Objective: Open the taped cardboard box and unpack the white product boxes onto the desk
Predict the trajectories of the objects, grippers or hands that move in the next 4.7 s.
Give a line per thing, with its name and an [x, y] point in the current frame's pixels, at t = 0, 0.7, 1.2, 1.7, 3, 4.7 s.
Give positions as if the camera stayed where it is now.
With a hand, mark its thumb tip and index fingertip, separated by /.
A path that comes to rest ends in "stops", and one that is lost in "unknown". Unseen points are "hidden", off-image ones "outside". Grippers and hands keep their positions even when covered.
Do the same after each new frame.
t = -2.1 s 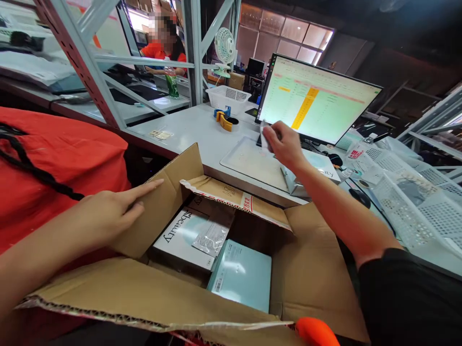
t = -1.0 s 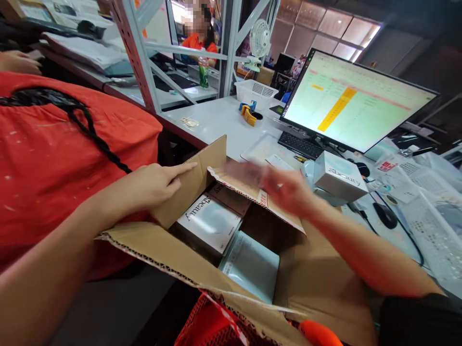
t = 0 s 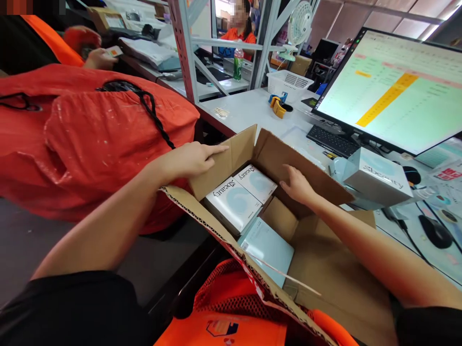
brown cardboard shipping box: [267, 231] [266, 235] [270, 228] [267, 219] [271, 222] [245, 202]
white beauty product box: [256, 184] [251, 178] [255, 184] hidden [264, 118] [264, 118]
pale blue-white product box: [267, 250] [267, 250] [267, 250] [267, 250] [267, 250] [273, 223]
right hand: [279, 182]/[277, 166] [264, 185]/[259, 177] [263, 211]/[248, 190] unknown

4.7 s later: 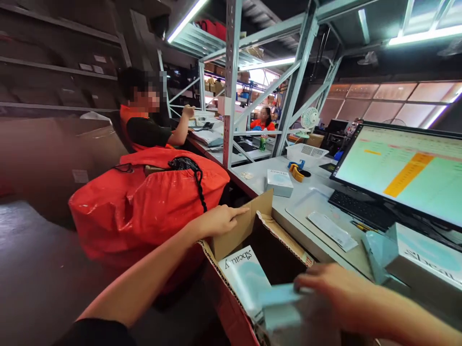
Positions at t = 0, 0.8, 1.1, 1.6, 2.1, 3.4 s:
brown cardboard shipping box: [263, 274] [283, 288] [289, 303] [291, 307] [293, 314] [286, 317]
pale blue-white product box: [296, 315] [283, 175] [287, 175] stops
white beauty product box: [245, 277] [245, 277] [246, 276] [245, 271] [320, 276] [289, 163]
clear bubble wrap piece: hidden hidden hidden hidden [271, 286] [253, 297]
left hand: [234, 219]/[244, 209] [234, 218]/[246, 207] [236, 216]/[245, 206] [238, 217]/[246, 207] [236, 217]/[245, 207] [236, 230]/[244, 213]
right hand: [325, 316]/[303, 296] [292, 191]/[291, 186] [255, 324]/[241, 283] [258, 312]/[249, 267] [367, 290]/[341, 260] [267, 302]/[259, 300]

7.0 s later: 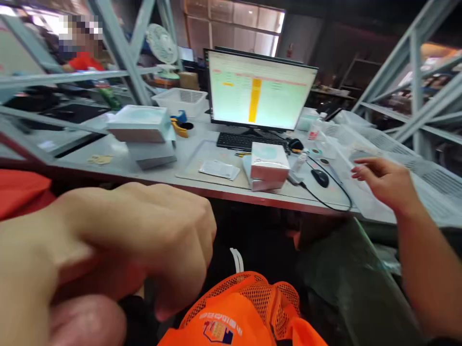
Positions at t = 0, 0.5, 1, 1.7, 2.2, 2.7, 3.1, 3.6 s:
white beauty product box: [269, 161] [269, 161] [269, 161] [223, 143] [170, 188] [180, 198] [203, 171] [232, 140]
small clear bottle: [300, 162] [300, 162] [300, 162] [300, 158] [228, 127] [201, 135] [198, 132] hidden
gray barcode scanner: [295, 178] [295, 178] [295, 178] [295, 178] [295, 178] [295, 178] [295, 178] [285, 160]
right hand: [358, 168]/[356, 163] [290, 159]/[290, 156] [313, 164]/[314, 164] [294, 160]/[299, 161] [225, 133]/[229, 130] [203, 144]/[210, 138] [286, 164]/[290, 157] [281, 168]/[285, 167]

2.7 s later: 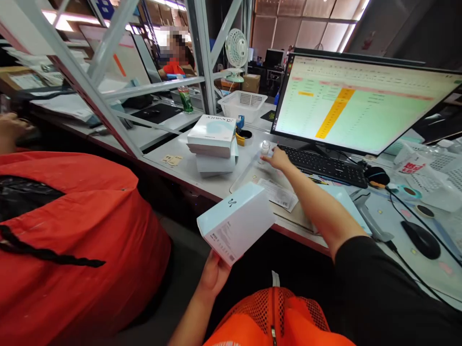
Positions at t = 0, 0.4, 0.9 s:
white beauty product box: [236, 222] [267, 200] [320, 180]
gray barcode scanner: [370, 215] [370, 215] [367, 201]
left hand: [219, 249]/[220, 237] [247, 227]/[250, 216] [302, 216]/[299, 198]
right hand: [263, 159]/[271, 153] [373, 210]/[379, 200] [359, 210]/[363, 208]

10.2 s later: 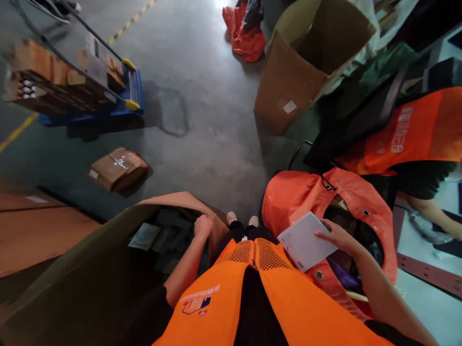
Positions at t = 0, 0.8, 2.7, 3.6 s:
white beauty product box: [307, 241] [326, 318] hidden hidden
right hand: [314, 233]/[313, 224] [343, 321]/[345, 303] outside outside

